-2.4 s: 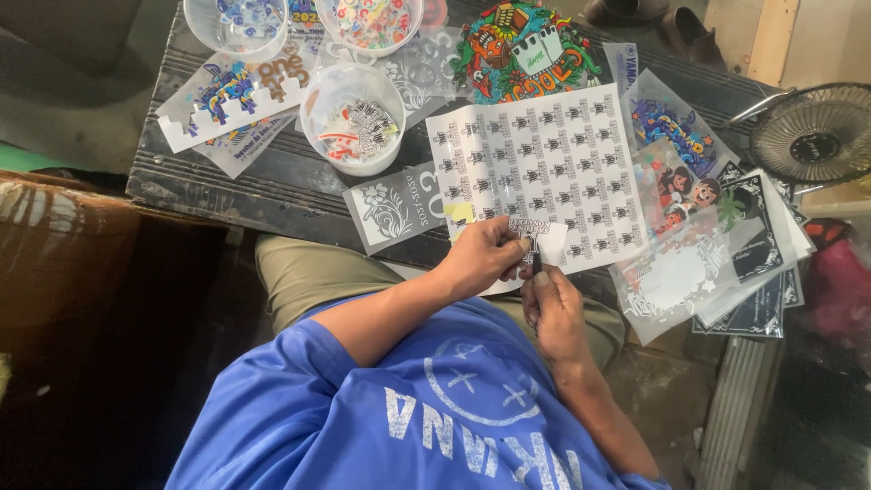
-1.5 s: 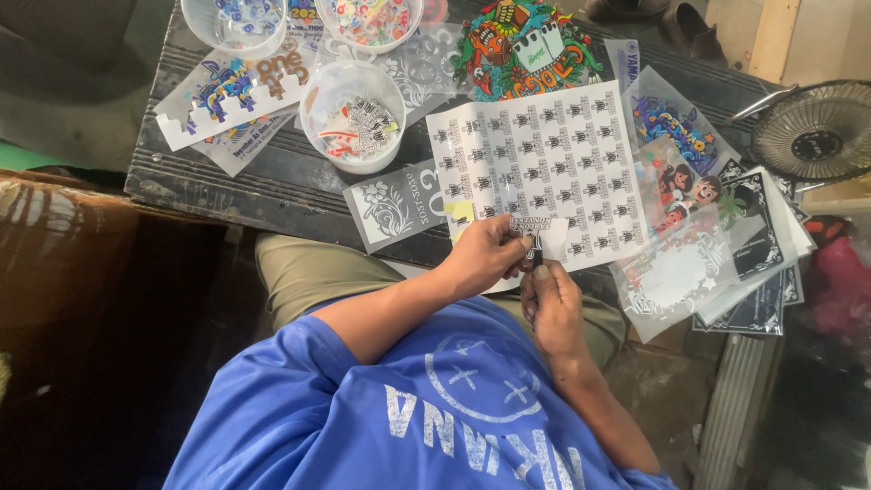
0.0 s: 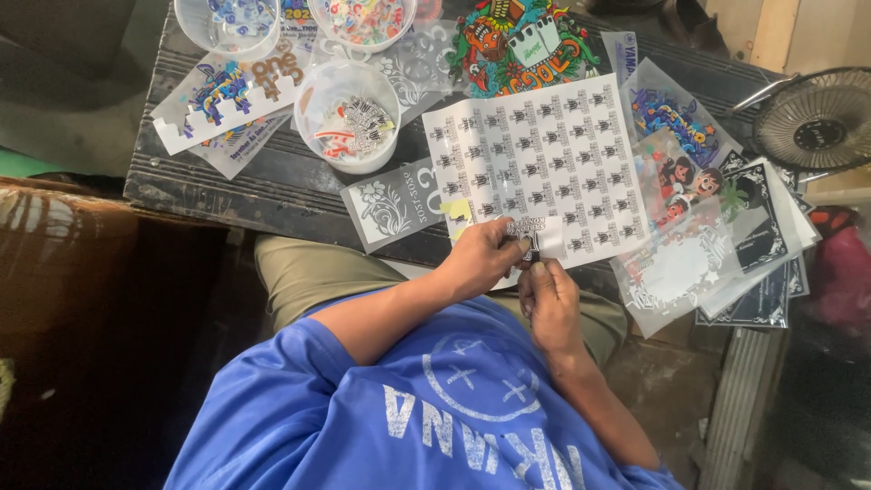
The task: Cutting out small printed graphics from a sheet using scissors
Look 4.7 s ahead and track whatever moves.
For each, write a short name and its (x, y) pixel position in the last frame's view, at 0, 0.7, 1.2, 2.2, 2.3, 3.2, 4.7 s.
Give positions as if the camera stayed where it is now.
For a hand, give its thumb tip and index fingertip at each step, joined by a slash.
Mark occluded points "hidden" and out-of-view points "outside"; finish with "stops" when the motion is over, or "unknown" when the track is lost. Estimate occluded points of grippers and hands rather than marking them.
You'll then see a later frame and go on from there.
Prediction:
small thread-snip scissors: (535, 259) (531, 259) (525, 268) (538, 269) (541, 270) (544, 273) (535, 277)
small black-and-white printed graphic: (525, 231) (522, 245) (510, 250) (532, 254) stops
left hand: (529, 243)/(520, 256) (512, 239)/(522, 230) (509, 233)/(513, 233) (525, 244)/(519, 243) (520, 247)/(519, 244) (530, 252)/(528, 244) (523, 250)/(518, 252)

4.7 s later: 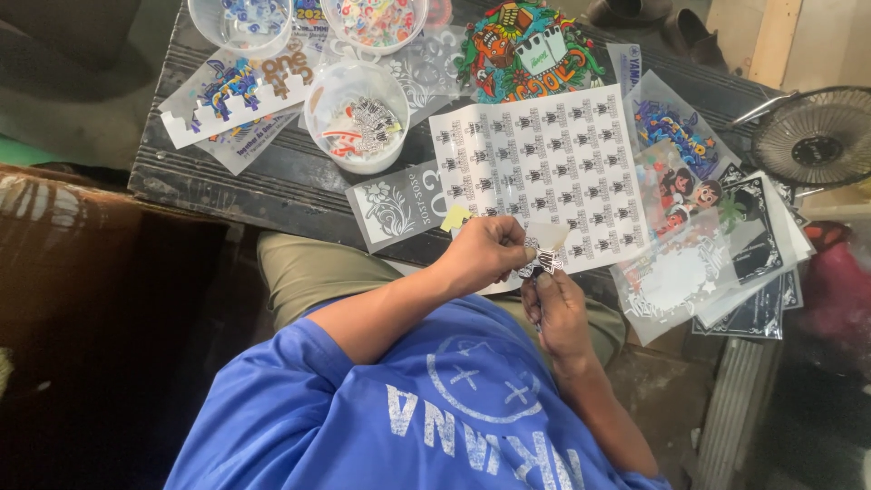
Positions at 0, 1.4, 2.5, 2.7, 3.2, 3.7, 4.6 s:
small black-and-white printed graphic: (543, 259) (545, 258) (544, 264) (541, 267) (523, 269) stops
left hand: (527, 254)/(522, 256) (531, 254)/(528, 255) (526, 259)/(523, 259) (521, 260)/(520, 260) (503, 260)/(508, 261) (523, 246)/(523, 246) (516, 251)/(524, 253)

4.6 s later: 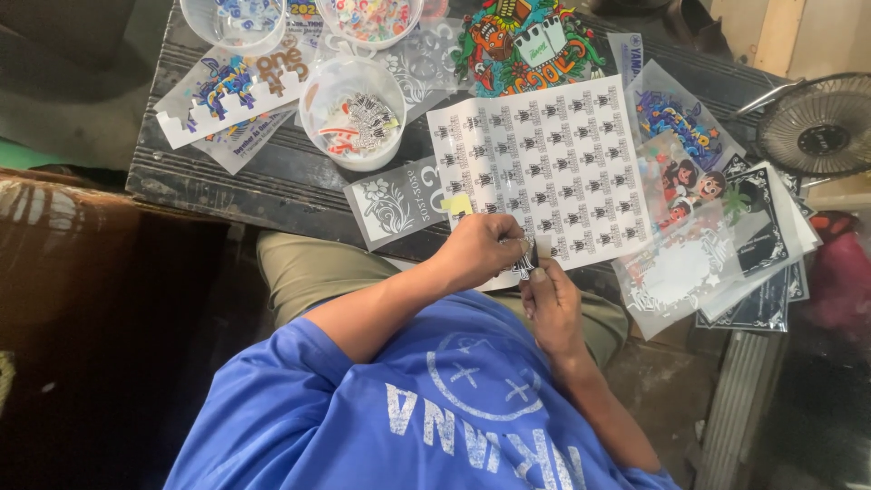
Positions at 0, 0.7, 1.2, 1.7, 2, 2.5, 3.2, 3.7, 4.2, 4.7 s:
small thread-snip scissors: (533, 261) (532, 262) (536, 259) (539, 251) (534, 250) (538, 252) (538, 251) (545, 224) (555, 245) (556, 265)
small black-and-white printed graphic: (523, 261) (520, 264) (524, 264) (527, 249) (522, 246) (524, 250) (531, 251) (509, 230) (491, 234) (367, 129)
white and yellow offcut strip: (457, 206) (460, 204) (460, 205) (457, 204) (457, 203) (458, 204) (456, 205) (456, 201) (483, 239) (477, 232)
left hand: (515, 247)/(523, 249) (512, 249)/(521, 251) (519, 249)/(525, 250) (523, 234)/(525, 238) (520, 230)/(523, 233) (525, 237)/(529, 240) (531, 236)/(529, 243) (515, 213)/(510, 217) (493, 228)/(492, 225) (363, 119)/(342, 108)
right hand: (540, 268)/(519, 276) (537, 268)/(517, 281) (543, 267)/(520, 277) (546, 258)/(521, 271) (541, 254)/(519, 277) (545, 248)/(522, 276) (544, 257)/(520, 263) (530, 230)/(521, 229) (534, 246)/(536, 235) (541, 267)/(545, 260)

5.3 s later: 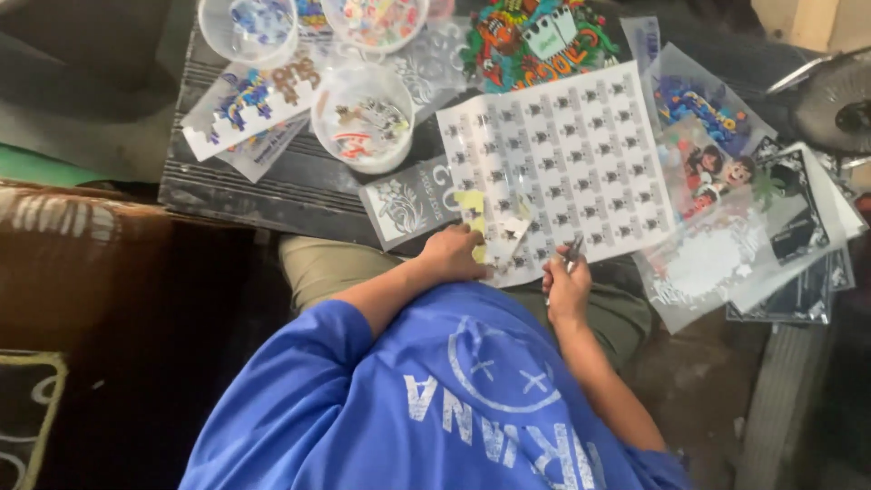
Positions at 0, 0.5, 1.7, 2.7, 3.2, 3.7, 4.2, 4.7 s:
small thread-snip scissors: (572, 255) (561, 257) (612, 182) (552, 251) (573, 240) stops
white and yellow offcut strip: (490, 227) (482, 212) (543, 156) (490, 209) (497, 208) (502, 208) (492, 213) (442, 194)
left hand: (486, 274)/(481, 246) (473, 227)/(480, 214) (495, 208)/(455, 152) (399, 222)/(398, 202) (432, 223)/(438, 205) (445, 205)/(445, 192) (442, 203)/(444, 192) (430, 212)/(416, 166)
right hand: (553, 259)/(558, 252) (544, 261)/(543, 254) (622, 161)/(605, 132) (544, 239)/(534, 231) (565, 240)/(569, 227) (555, 237)/(561, 225) stops

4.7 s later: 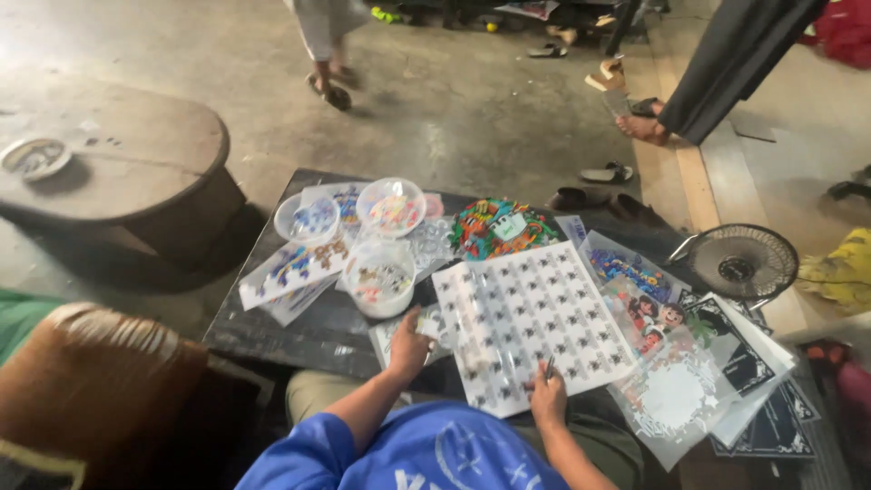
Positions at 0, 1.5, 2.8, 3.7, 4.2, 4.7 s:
white and yellow offcut strip: (438, 329) (375, 342) (310, 274) (319, 276) stops
left hand: (429, 343)/(418, 308) (365, 344)/(363, 321) (290, 266)/(289, 275) (342, 350)/(314, 317) (469, 376)/(457, 362) (470, 375)/(454, 365)
right hand: (540, 367)/(537, 364) (545, 371)/(548, 368) (543, 373)/(546, 370) (537, 375)/(542, 371) (527, 380)/(527, 376) (522, 379)/(521, 374)

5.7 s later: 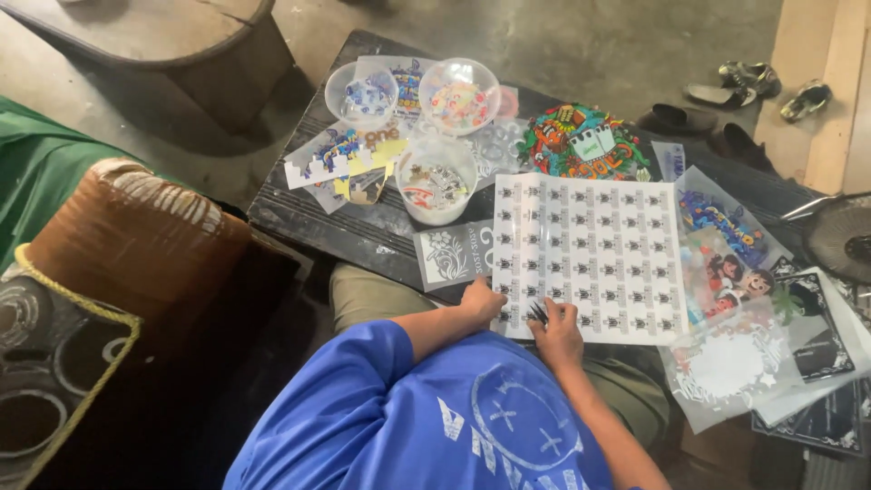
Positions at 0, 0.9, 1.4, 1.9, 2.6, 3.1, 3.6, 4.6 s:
small thread-snip scissors: (539, 314) (524, 319) (525, 322) (524, 311) (516, 284) (517, 284) (529, 318) (554, 314)
left hand: (502, 302)/(488, 286) (517, 297)/(510, 281) (506, 275)/(504, 256) (501, 290)/(504, 272) (484, 284)/(487, 254) (486, 284)/(478, 255) (484, 288)/(484, 282) (485, 285)/(478, 275)
right hand: (527, 321)/(544, 301) (517, 324)/(521, 303) (520, 326)/(520, 305) (518, 308)/(522, 289) (515, 288)/(523, 266) (522, 289)/(519, 264) (528, 318)/(529, 300) (553, 320)/(559, 299)

